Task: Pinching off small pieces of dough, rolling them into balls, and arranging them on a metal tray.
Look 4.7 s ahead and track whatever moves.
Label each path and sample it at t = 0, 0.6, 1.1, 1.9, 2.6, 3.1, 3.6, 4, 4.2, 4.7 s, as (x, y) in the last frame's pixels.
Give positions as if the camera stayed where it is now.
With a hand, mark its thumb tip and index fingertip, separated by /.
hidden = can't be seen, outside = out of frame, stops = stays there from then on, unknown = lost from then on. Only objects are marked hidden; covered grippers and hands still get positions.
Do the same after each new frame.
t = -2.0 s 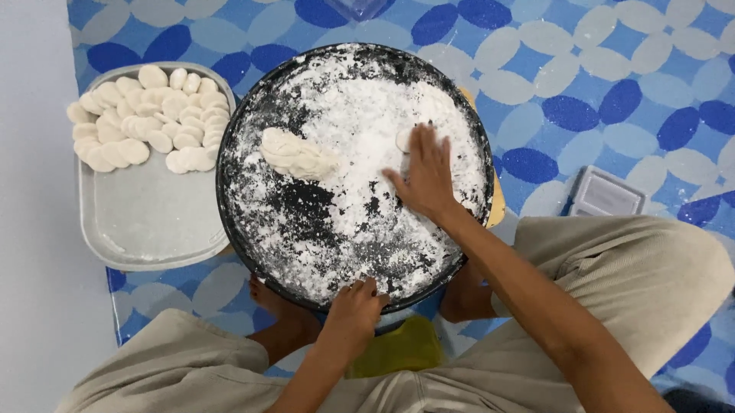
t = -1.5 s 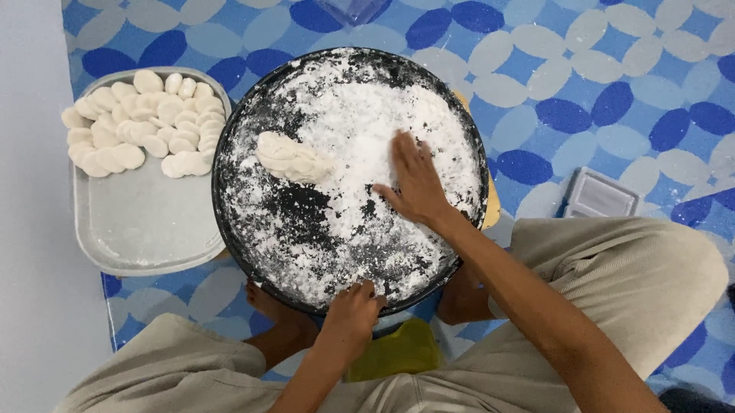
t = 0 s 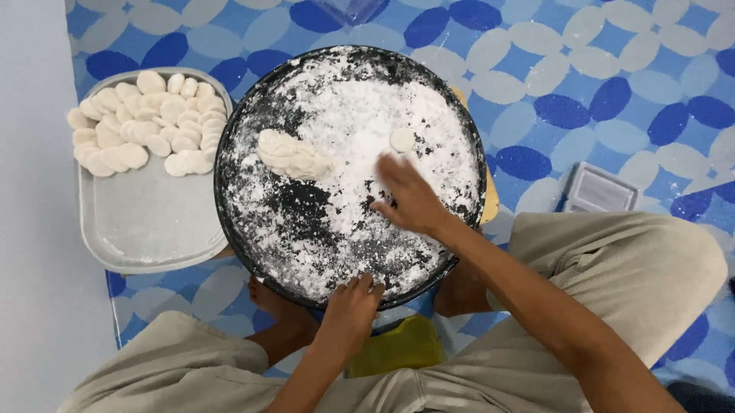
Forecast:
small flat white dough disc: (402, 140) (402, 140) (405, 144) hidden hidden hidden hidden (400, 140) (393, 150) (272, 244)
left hand: (366, 310)/(378, 289) (371, 315)/(375, 289) (373, 316)/(378, 287) (372, 315)/(377, 289) (374, 313)/(380, 289) (374, 313)/(380, 291) (379, 315)/(381, 292) (369, 308)/(372, 288) (359, 300)/(364, 279) (261, 250)/(266, 240)
right hand: (369, 204)/(374, 161) (384, 163)/(416, 122) (398, 145)/(406, 139) (371, 175)/(386, 133) (377, 165)/(382, 120) (378, 169)/(391, 124) (387, 152)/(389, 118) (397, 141)/(399, 130) (393, 156)/(387, 139) (276, 234)/(261, 225)

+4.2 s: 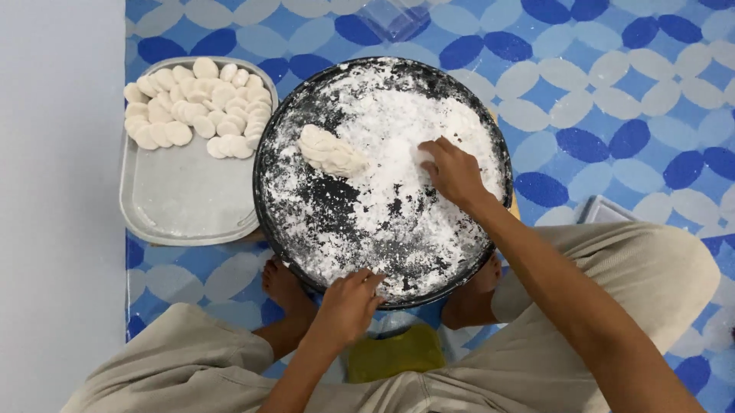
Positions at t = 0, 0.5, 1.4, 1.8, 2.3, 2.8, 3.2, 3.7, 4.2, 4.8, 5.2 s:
small flat white dough disc: (425, 157) (313, 228) (245, 221) (216, 163) (185, 139) stops
small white dough ball: hidden hidden hidden hidden hidden hidden hidden hidden hidden (366, 178) (388, 191)
left hand: (378, 297)/(384, 277) (301, 232)/(305, 225) (239, 223)/(251, 226) (202, 193)/(219, 201) (189, 211)/(205, 210) (202, 213)/(210, 211) (246, 195)/(237, 183) (350, 188)/(350, 138) (353, 170)/(344, 139) (353, 173)/(344, 143) (353, 168)/(340, 137)
right hand: (424, 163)/(420, 147) (318, 219)/(304, 210) (262, 214)/(243, 201) (226, 164)/(229, 155) (191, 131)/(191, 131) (205, 113)/(205, 110) (344, 172)/(360, 142) (352, 173)/(359, 155) (358, 163)/(350, 156) (367, 185)/(359, 171) (397, 194)/(379, 180)

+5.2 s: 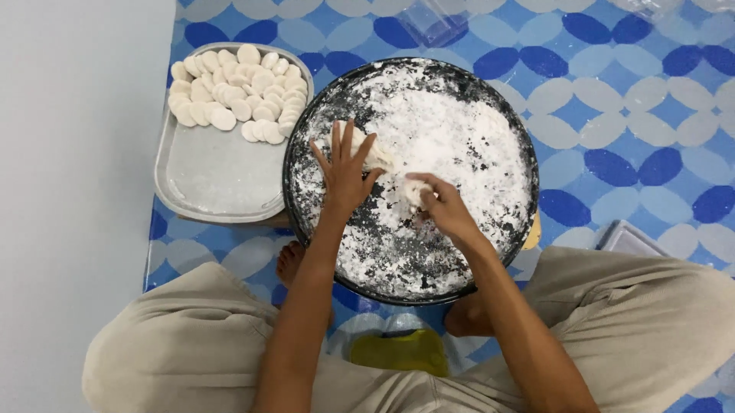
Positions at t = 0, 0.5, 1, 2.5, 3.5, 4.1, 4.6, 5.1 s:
small white dough ball: (417, 192) (428, 165) (422, 174) hidden hidden (391, 169) (423, 178) (426, 179)
left hand: (383, 166)/(375, 134) (427, 164)/(429, 146) (423, 167)/(413, 195) (392, 153)/(374, 134) (370, 140)/(345, 111) (375, 147)/(351, 119) (385, 150)/(368, 124) (414, 183)/(428, 204)
right hand: (426, 195)/(409, 180) (427, 176)/(429, 150) (426, 173)/(420, 169) (447, 157)/(440, 161) (415, 122)/(400, 140) (380, 169)/(386, 177) (422, 174)/(423, 142) (423, 172)/(419, 152)

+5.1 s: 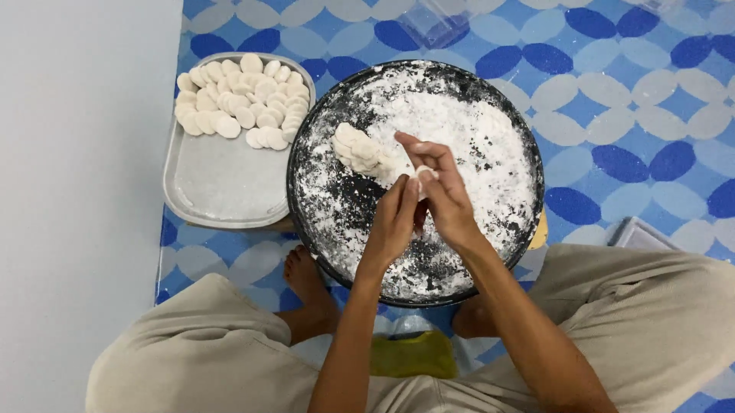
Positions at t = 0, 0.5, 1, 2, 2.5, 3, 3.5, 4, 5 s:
small white dough ball: (425, 178) (408, 184) (406, 186) (403, 171) (403, 187) (412, 185) (387, 193) (385, 180) (385, 171)
left hand: (413, 182)/(428, 203) (402, 187)/(423, 186) (401, 187)/(429, 189) (380, 180)/(403, 180) (371, 180)/(412, 204) (432, 189)/(405, 158) (377, 183)/(361, 160) (395, 183)/(407, 187) (390, 178)/(404, 187)
right hand: (421, 171)/(417, 151) (420, 188)/(392, 141) (401, 207)/(392, 163) (417, 171)/(377, 151) (382, 199)/(370, 159) (421, 187)/(427, 136) (379, 205)/(360, 178) (391, 204)/(369, 153) (392, 191)/(384, 139)

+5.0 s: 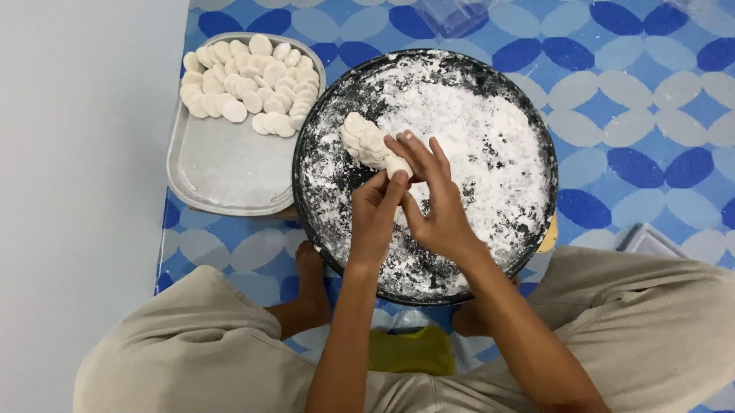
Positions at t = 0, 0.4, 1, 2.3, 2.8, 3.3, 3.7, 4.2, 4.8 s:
small white dough ball: (397, 168) (412, 181) (388, 176) (424, 177) (415, 180) (415, 182) (409, 185) (410, 189) (416, 184)
left hand: (402, 176)/(416, 185) (416, 187)/(424, 193) (403, 184)/(409, 177) (420, 177)/(443, 188) (425, 185)/(428, 189) (426, 177)/(436, 193) (415, 181)/(421, 207) (391, 172)/(408, 212) (431, 184)/(441, 184)
right hand: (403, 189)/(400, 135) (406, 192)/(395, 166) (403, 213)/(387, 148) (413, 185)/(413, 136) (423, 181)/(435, 118) (406, 197)/(399, 163) (397, 201)/(397, 157) (394, 206)/(396, 157) (409, 192)/(405, 141)

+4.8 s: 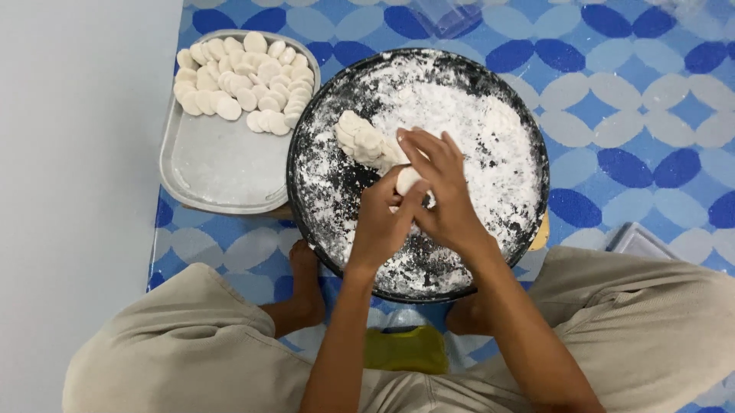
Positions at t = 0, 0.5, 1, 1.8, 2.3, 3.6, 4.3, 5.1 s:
small white dough ball: (410, 181) (424, 192) (418, 189) (424, 207) (428, 196) (430, 194) (427, 192) (425, 199)
left hand: (425, 181)/(435, 182) (431, 200)/(429, 197) (420, 185)/(424, 217) (422, 193)/(418, 232) (433, 204)/(424, 218) (434, 197)/(430, 218) (440, 202)/(442, 192) (416, 181)/(414, 226)
right hand: (403, 189)/(399, 139) (395, 192)/(403, 148) (393, 186)/(397, 146) (400, 211)/(408, 126) (401, 205)/(424, 111) (393, 195)/(396, 151) (386, 203)/(394, 153) (396, 190)/(389, 155)

